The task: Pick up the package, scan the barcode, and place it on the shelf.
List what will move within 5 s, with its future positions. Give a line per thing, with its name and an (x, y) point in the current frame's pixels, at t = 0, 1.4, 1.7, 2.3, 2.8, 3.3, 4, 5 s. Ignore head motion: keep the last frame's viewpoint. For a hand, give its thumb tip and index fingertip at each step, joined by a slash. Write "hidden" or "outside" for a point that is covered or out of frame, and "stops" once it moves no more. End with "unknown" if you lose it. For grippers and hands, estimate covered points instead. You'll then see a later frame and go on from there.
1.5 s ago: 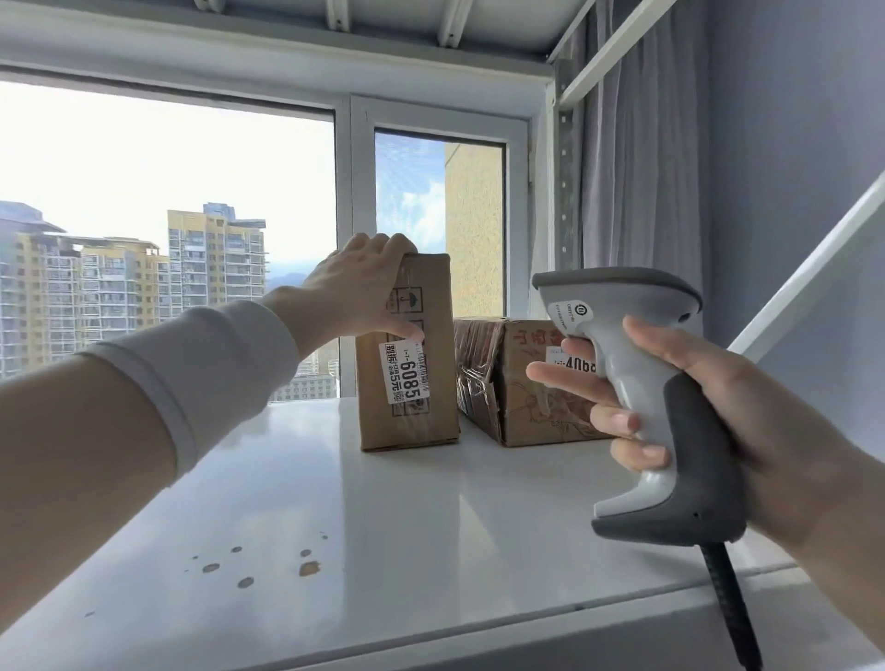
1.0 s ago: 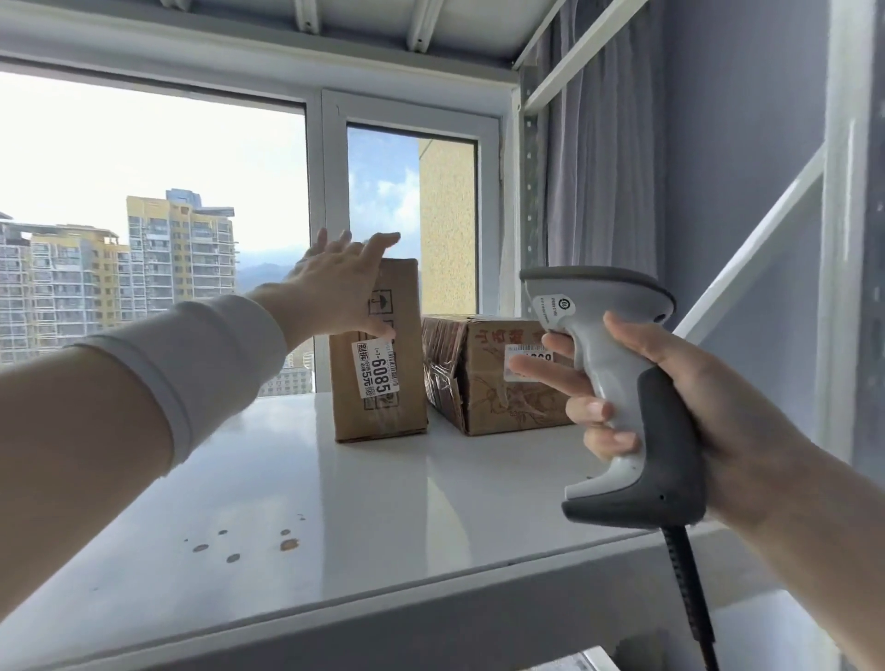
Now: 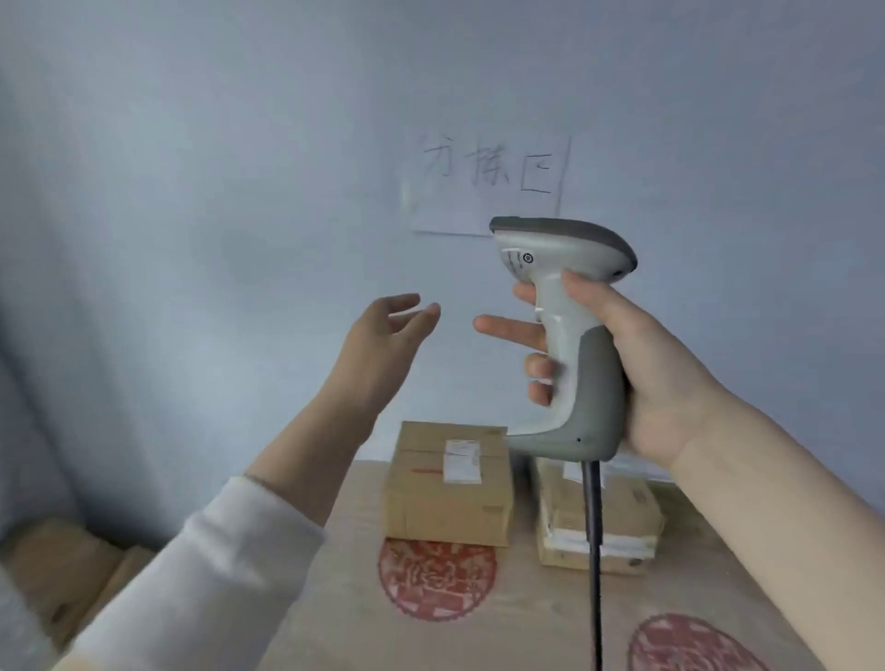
gray handheld barcode scanner: (574, 332) (815, 474) (788, 491) (842, 516) outside outside outside outside
cardboard box with handwriting on its label: hidden (680, 476) (699, 475) (739, 496) (795, 489) (828, 507) (827, 506) (802, 492)
left hand: (436, 303)/(421, 295) (659, 484)/(627, 506) (657, 484)/(643, 507) (719, 509)/(687, 515) (773, 510)/(721, 507) (809, 537)/(771, 529) (806, 547)/(760, 531) (796, 527)/(732, 516)
right hand: (553, 279)/(504, 294) (797, 452)/(777, 459) (764, 477)/(763, 486) (810, 516)/(818, 517) outside outside outside (875, 504)/outside

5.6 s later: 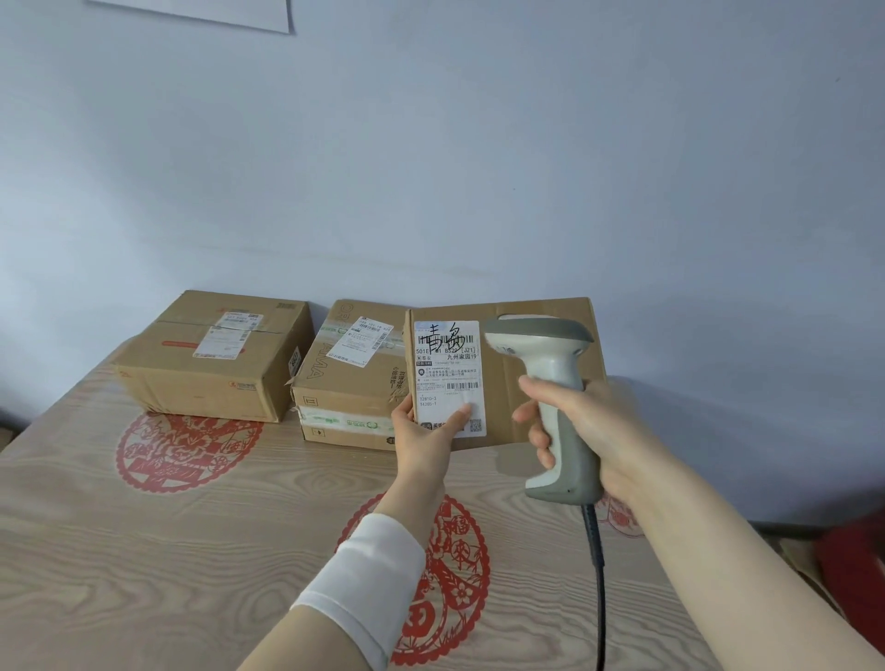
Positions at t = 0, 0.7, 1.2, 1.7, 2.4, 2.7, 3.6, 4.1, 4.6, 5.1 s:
gray handheld barcode scanner: (557, 401) (414, 323) hidden hidden hidden hidden hidden hidden hidden hidden
cardboard box with handwriting on its label: (501, 374) (205, 312) hidden hidden hidden hidden hidden hidden hidden hidden
left hand: (470, 408)/(425, 396) (97, 418)/(94, 393) unknown
right hand: (513, 381)/(517, 408) (354, 323)/(376, 300) unknown

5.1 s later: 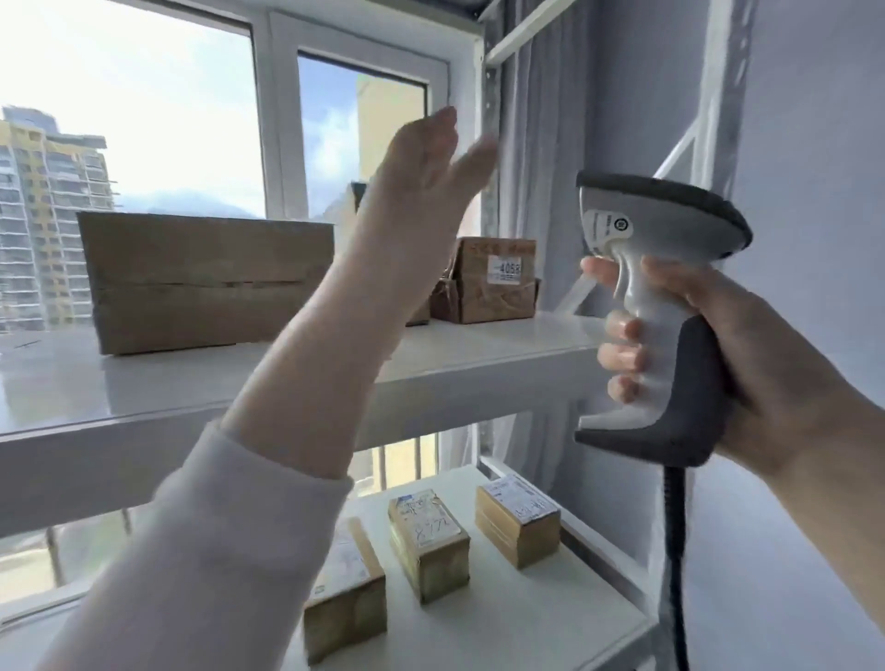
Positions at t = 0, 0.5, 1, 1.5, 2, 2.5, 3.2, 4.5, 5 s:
left hand: (504, 139)/(459, 108) outside unknown

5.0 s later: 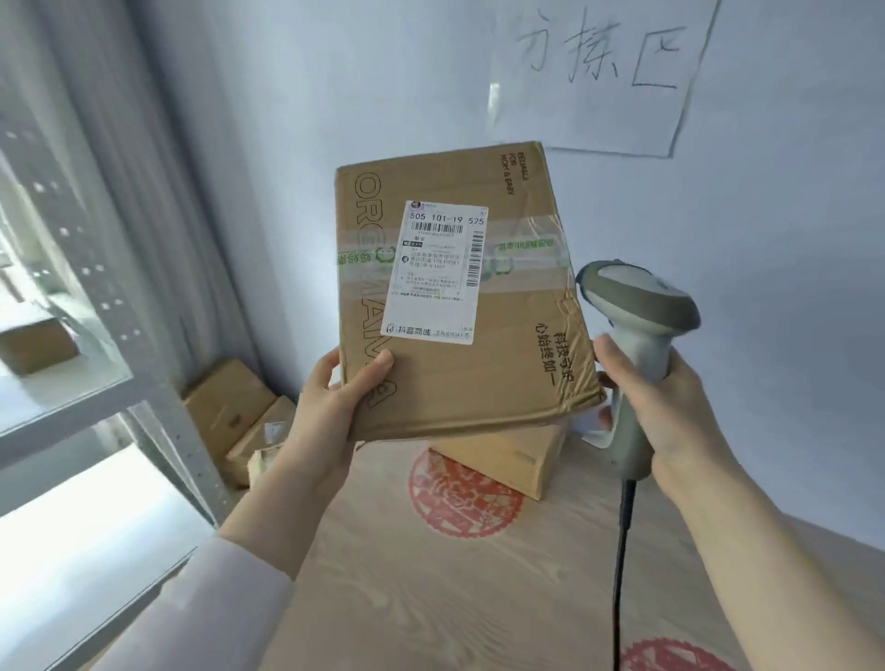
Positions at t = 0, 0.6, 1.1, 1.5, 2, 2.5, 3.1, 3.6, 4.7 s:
gray handheld barcode scanner: (636, 367) outside hidden hidden hidden hidden hidden hidden hidden
right hand: (600, 339)/(602, 340) outside unknown

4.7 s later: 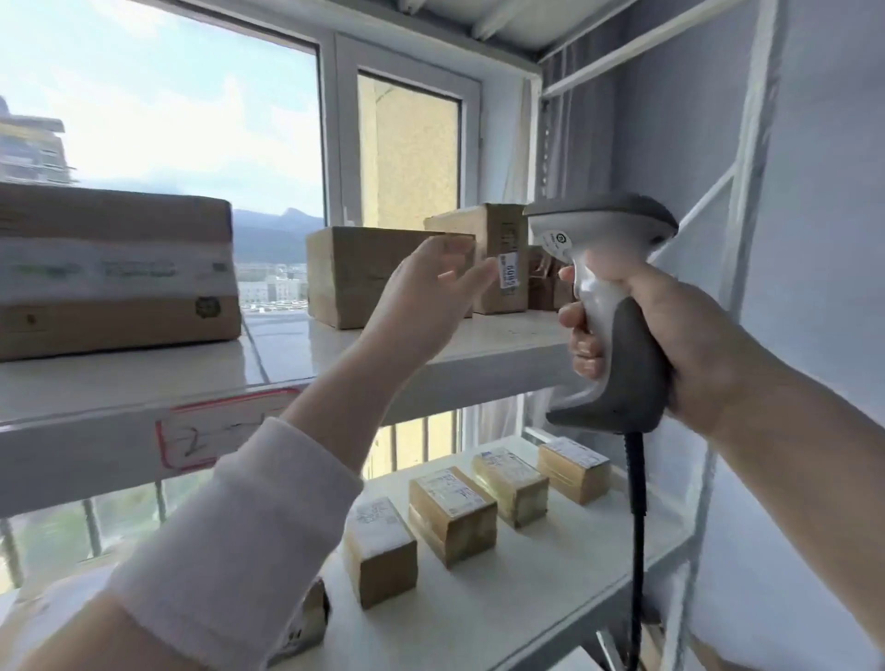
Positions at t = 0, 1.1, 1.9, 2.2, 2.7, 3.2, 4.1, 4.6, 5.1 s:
gray handheld barcode scanner: (611, 313) outside outside outside outside outside hidden outside outside
left hand: (498, 256)/(476, 238) outside outside outside outside outside outside outside outside
right hand: (573, 259)/(560, 289) outside outside outside outside outside outside outside outside

